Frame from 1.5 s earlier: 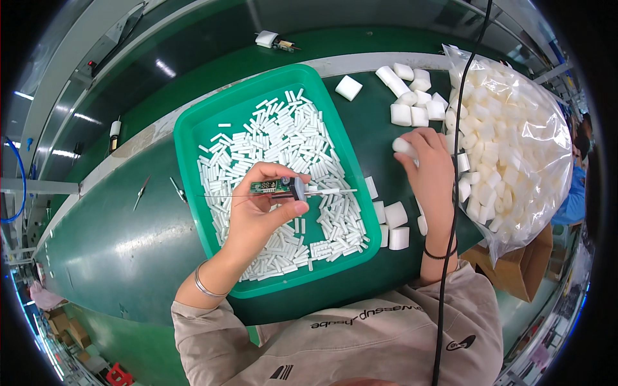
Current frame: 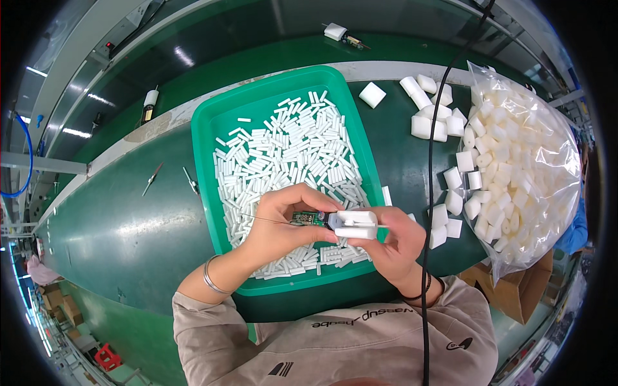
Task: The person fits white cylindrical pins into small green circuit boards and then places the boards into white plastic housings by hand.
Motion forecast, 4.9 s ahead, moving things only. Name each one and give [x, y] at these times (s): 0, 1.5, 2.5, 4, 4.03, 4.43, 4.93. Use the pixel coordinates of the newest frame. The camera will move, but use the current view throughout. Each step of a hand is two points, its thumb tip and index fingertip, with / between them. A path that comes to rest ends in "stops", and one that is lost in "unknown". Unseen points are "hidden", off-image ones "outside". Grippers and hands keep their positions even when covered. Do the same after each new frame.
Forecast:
green circuit board assembly: [311, 219] [103, 136] [102, 135] [108, 128] stops
white foam housing: [355, 225] [102, 126] stops
green circuit board assembly: hidden [111, 103] [111, 103] hidden hidden [140, 76] [280, 193]
left hand: [335, 240]/[332, 211] [104, 148]/[112, 142] [103, 145]/[110, 144] [144, 93]/[133, 87] [145, 91]/[137, 86] [132, 72]/[137, 71] [313, 220]/[297, 180]
right hand: [353, 237]/[367, 220] [341, 234]/[340, 220] [341, 236]/[340, 224] [342, 266]/[337, 241] [343, 264]/[337, 242] [337, 245]/[336, 236] [359, 221]/[359, 210]

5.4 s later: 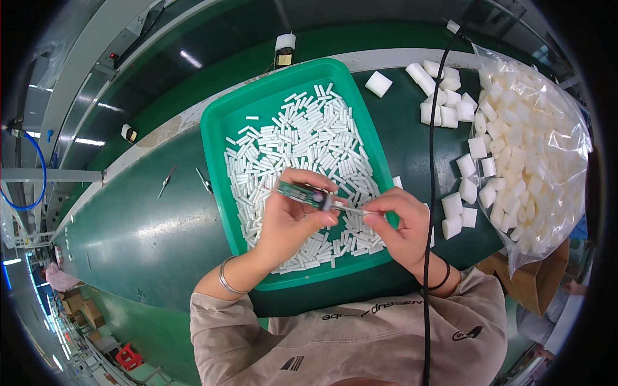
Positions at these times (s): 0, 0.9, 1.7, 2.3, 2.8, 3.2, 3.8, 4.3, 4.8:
green circuit board assembly: [304, 195] [306, 194] [310, 214] [320, 220] [335, 223] [344, 214] [349, 224] [348, 218] [155, 123]
small white cylindrical pin: [370, 212] [352, 204] hidden hidden hidden hidden hidden hidden hidden
white foam housing: [452, 205] [449, 202] [365, 215] [363, 222] [376, 224] [390, 219] [393, 224] [395, 214] [151, 105]
left hand: [337, 218]/[323, 185] [331, 211]/[325, 189] [335, 236]/[328, 201] [345, 241]/[341, 212] [356, 244]/[353, 219] [339, 219]/[346, 203] [342, 222]/[349, 212] [342, 218]/[346, 209] [151, 129]/[153, 126]
right hand: [369, 218]/[368, 208] [448, 209]/[458, 191] [363, 228]/[371, 202] [357, 239]/[373, 227] [368, 238]/[391, 198] [380, 231]/[401, 194] [380, 233]/[389, 206] [406, 220]/[411, 188] [397, 205]/[393, 187]

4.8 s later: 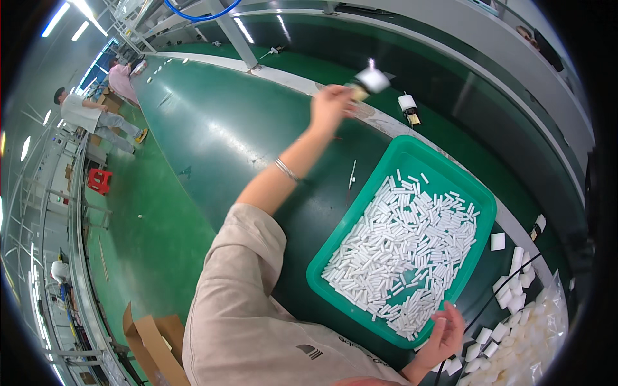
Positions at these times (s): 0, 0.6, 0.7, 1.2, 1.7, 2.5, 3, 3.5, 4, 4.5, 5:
green circuit board assembly: [357, 92] [281, 79] [283, 79] [281, 77] [282, 79] [290, 59] stops
white foam housing: [373, 80] [290, 69] [291, 69] [286, 67] [287, 70] [281, 56] stops
green circuit board assembly: [276, 50] [276, 50] [276, 50] [276, 50] [276, 50] [295, 39] [307, 33] [444, 208] [404, 248] [388, 281] [391, 277]
left hand: [351, 92]/[352, 91] [278, 79]/[279, 83] [279, 80]/[280, 84] [279, 80]/[279, 84] [281, 78]/[280, 82] [310, 57]/[306, 44] [337, 53]/[331, 52] [445, 235]/[456, 211] [436, 287]/[445, 260] [419, 311]/[437, 295] [417, 309]/[437, 290]
right hand: [441, 319]/[450, 306] [418, 318]/[422, 308] [416, 319]/[422, 308] [413, 319]/[418, 309] [413, 320]/[418, 317] [402, 319]/[414, 306] [415, 316]/[425, 308] [428, 307]/[435, 303] [432, 309]/[440, 304] [431, 314]/[441, 311] [420, 319]/[438, 313]

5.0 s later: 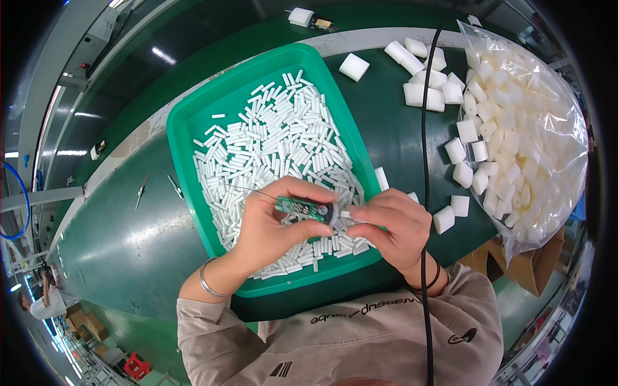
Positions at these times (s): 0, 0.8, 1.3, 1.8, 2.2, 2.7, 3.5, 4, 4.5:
green circuit board assembly: [305, 209] [290, 219] [277, 209] [285, 226] [287, 220] [295, 227] [305, 222] [281, 190] [269, 185]
small white cylindrical pin: [354, 217] [349, 222] [357, 213] [345, 224] [348, 226] [352, 226] [347, 228] [335, 187] [324, 176]
white foam housing: [455, 151] [455, 151] [455, 151] [455, 151] [455, 151] [455, 151] [455, 151] [455, 150] [428, 150]
left hand: [330, 232]/[325, 197] [333, 241]/[319, 193] [321, 224]/[304, 186] [334, 248]/[311, 174] [336, 243]/[315, 189] [334, 246]/[322, 210] [334, 244]/[332, 216] [303, 206]/[297, 176] [282, 198]/[279, 164]
right hand: [350, 233]/[357, 212] [351, 224]/[357, 213] [362, 217]/[369, 208] [351, 227]/[357, 218] [353, 229]/[362, 221] [357, 228]/[360, 220] [356, 231]/[359, 219] [454, 152]/[469, 136] [430, 158]/[435, 138]

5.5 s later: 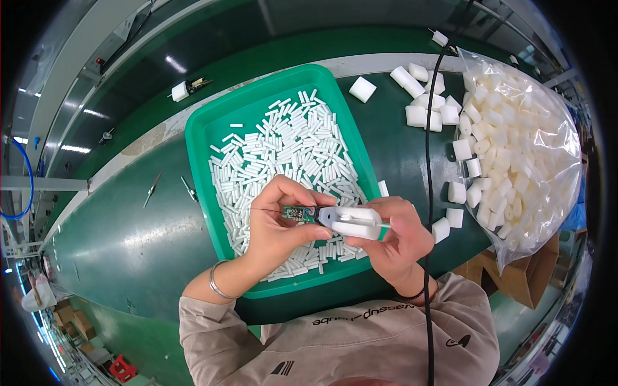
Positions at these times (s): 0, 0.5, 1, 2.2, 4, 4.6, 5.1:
green circuit board assembly: [306, 214] [314, 227] [304, 232] [160, 109] stops
white foam housing: [355, 223] [359, 234] [344, 229] [152, 107] stops
green circuit board assembly: [106, 135] [106, 135] [106, 135] [106, 135] [216, 288] [289, 222] [290, 209]
left hand: [332, 237]/[307, 204] [338, 248]/[323, 221] [340, 240]/[347, 217] [205, 61]/[196, 44] [325, 190]/[316, 164] [309, 209]/[306, 177] [311, 208]/[324, 190]
right hand: [348, 235]/[380, 205] [349, 255]/[365, 234] [348, 235]/[381, 197] [342, 246]/[339, 231] [344, 235]/[347, 229] [350, 219]/[351, 206] [365, 213]/[369, 200]

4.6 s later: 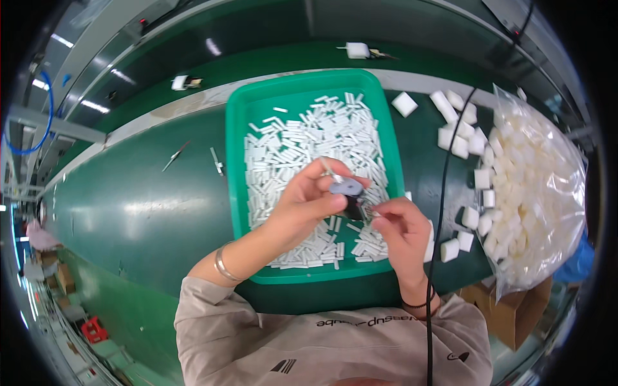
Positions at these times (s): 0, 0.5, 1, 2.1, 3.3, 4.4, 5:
green circuit board assembly: [351, 200] [327, 196] [330, 196] [335, 235] [315, 165] [322, 200] [329, 220]
small white cylindrical pin: hidden [398, 215] [400, 214] [380, 233] [349, 186] hidden hidden
white foam housing: [446, 139] [446, 139] [446, 139] [446, 139] [434, 149] [370, 213] [373, 229]
left hand: [343, 202]/[345, 172] [339, 204]/[357, 188] [338, 206]/[359, 185] [355, 251]/[366, 222] [322, 185]/[316, 153] [340, 220]/[325, 191] [348, 240]/[345, 213]
right hand: [373, 221]/[377, 209] [389, 218]/[396, 206] [389, 219]/[399, 208] [377, 237]/[385, 226] [432, 160]/[439, 141] [366, 229]/[399, 195] [358, 249]/[392, 236]

